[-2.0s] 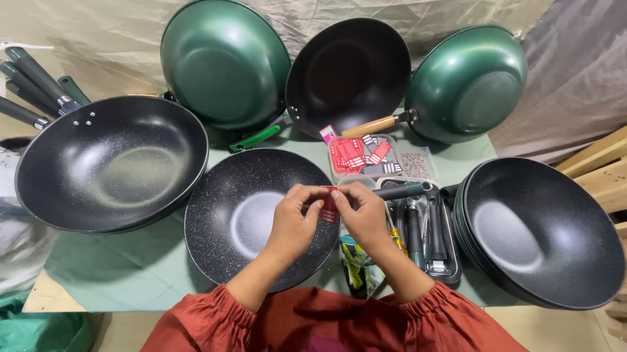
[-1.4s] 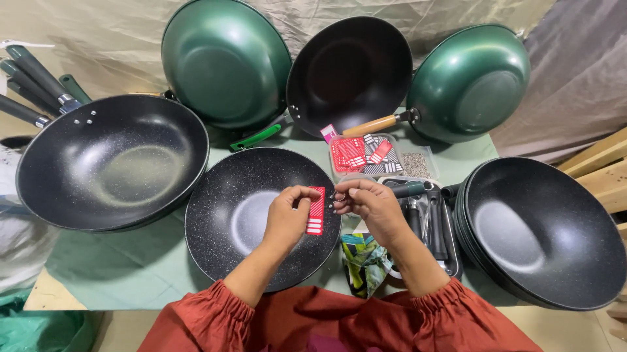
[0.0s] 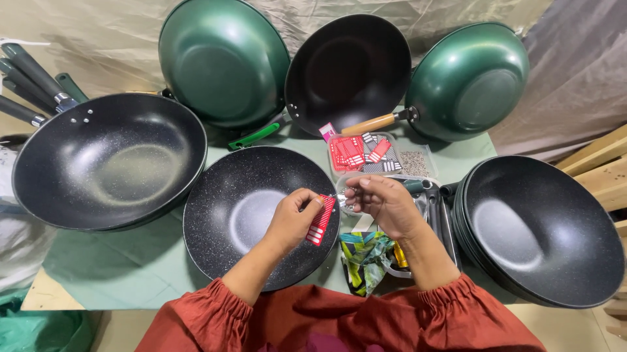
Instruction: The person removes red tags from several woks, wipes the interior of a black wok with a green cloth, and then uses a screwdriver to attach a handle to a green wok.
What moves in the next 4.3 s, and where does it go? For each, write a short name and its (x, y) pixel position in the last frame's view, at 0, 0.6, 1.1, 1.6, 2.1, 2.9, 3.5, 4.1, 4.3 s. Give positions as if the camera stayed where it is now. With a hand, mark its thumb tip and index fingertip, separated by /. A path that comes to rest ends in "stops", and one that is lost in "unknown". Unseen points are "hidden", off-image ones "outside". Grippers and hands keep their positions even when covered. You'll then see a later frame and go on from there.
red and white striped hang tag: (320, 220) (323, 223) (325, 227) (324, 227) (318, 216) (322, 203) (319, 202) stops
left hand: (320, 198)/(323, 208) (325, 205)/(326, 211) (330, 212)/(330, 214) (325, 203)/(327, 213) (320, 202)/(319, 203) (311, 200)/(315, 181) (305, 189)/(309, 179) (311, 188)/(310, 179) (311, 187)/(310, 180)
right hand: (362, 181)/(348, 182) (351, 186)/(348, 178) (352, 181)/(349, 178) (360, 173)/(358, 172) (347, 186)/(345, 184) (334, 211)/(330, 207) (330, 210)/(327, 210) (325, 216)/(323, 215) (324, 216)/(322, 215)

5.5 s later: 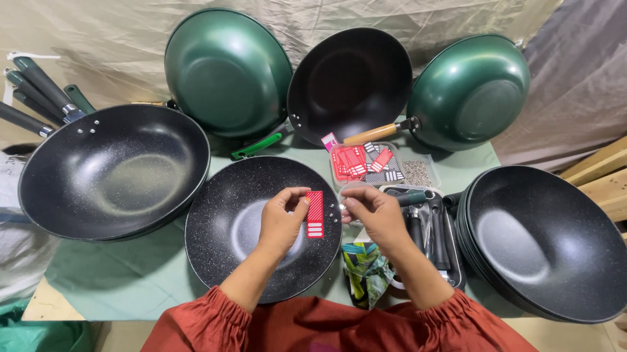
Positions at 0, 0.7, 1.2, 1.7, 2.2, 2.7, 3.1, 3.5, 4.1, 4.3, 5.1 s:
red and white striped hang tag: (315, 214) (329, 233) (332, 237) (332, 237) (333, 238) (332, 237) (326, 236) (323, 233) (333, 240) (336, 241) (338, 226)
thin clear plastic tag fastener: (342, 198) (349, 192) (341, 203) (340, 203) (338, 205) (332, 208) (338, 206) (335, 207) (336, 211) (339, 209) (340, 198)
left hand: (309, 201)/(310, 191) (324, 219)/(327, 209) (328, 224)/(331, 213) (328, 225)/(331, 213) (328, 224)/(332, 214) (325, 223)/(328, 215) (325, 225)/(329, 209) (323, 225)/(331, 205) (327, 230)/(338, 206) (329, 231)/(340, 204) (331, 221)/(339, 193)
right hand: (348, 200)/(342, 191) (359, 191)/(356, 185) (348, 196)/(344, 192) (346, 196)/(342, 192) (344, 197)/(341, 194) (334, 207)/(332, 203) (340, 204)/(339, 200) (339, 212)/(337, 205) (338, 215)/(333, 211) (339, 212)/(333, 209) (339, 202)/(338, 205)

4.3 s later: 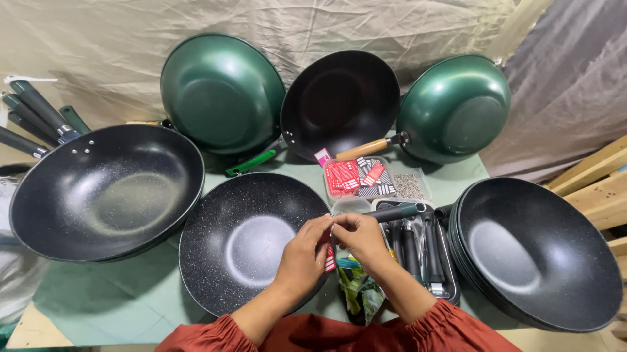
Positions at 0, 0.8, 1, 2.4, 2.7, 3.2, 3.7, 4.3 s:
red and white striped hang tag: (330, 256) (332, 241) (327, 248) (323, 221) (320, 231) stops
thin clear plastic tag fastener: (332, 225) (333, 213) (326, 220) (318, 215) (322, 217) stops
left hand: (323, 246)/(333, 219) (325, 237)/(332, 208) (321, 224)/(325, 209) (302, 209)/(304, 209) (317, 217)/(318, 215) (322, 220)/(324, 215) stops
right hand: (333, 227)/(327, 225) (332, 217)/(331, 221) (328, 223)/(326, 222) (336, 210)/(336, 209) (329, 216)/(326, 213) (330, 217)/(330, 206) (329, 219)/(332, 214) (329, 222)/(333, 219)

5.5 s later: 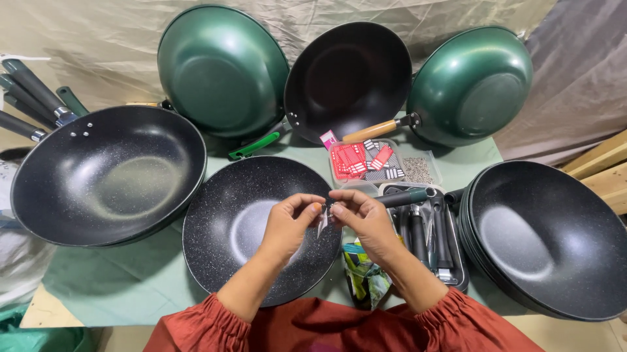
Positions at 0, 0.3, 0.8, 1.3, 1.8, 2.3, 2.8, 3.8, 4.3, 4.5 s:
red and white striped hang tag: (322, 222) (323, 213) (327, 226) (343, 244) (387, 248) (400, 231) hidden hidden hidden hidden
thin clear plastic tag fastener: (327, 205) (326, 205) (326, 211) (345, 221) (393, 220) (415, 202) (414, 193) (419, 194) stops
left hand: (319, 205)/(324, 201) (313, 202)/(315, 197) (319, 207)/(321, 205) (341, 220)/(344, 216) (393, 221)/(393, 217) (415, 205)/(418, 201) (417, 183)/(418, 181) (419, 194)/(413, 192) (420, 197)/(419, 195) (420, 198)/(419, 196)
right hand: (332, 208)/(331, 195) (334, 205)/(333, 199) (330, 212)/(331, 207) (345, 224)/(344, 219) (389, 222)/(389, 216) (413, 207)/(408, 205) (412, 198)/(406, 198) (418, 195)/(414, 194) stops

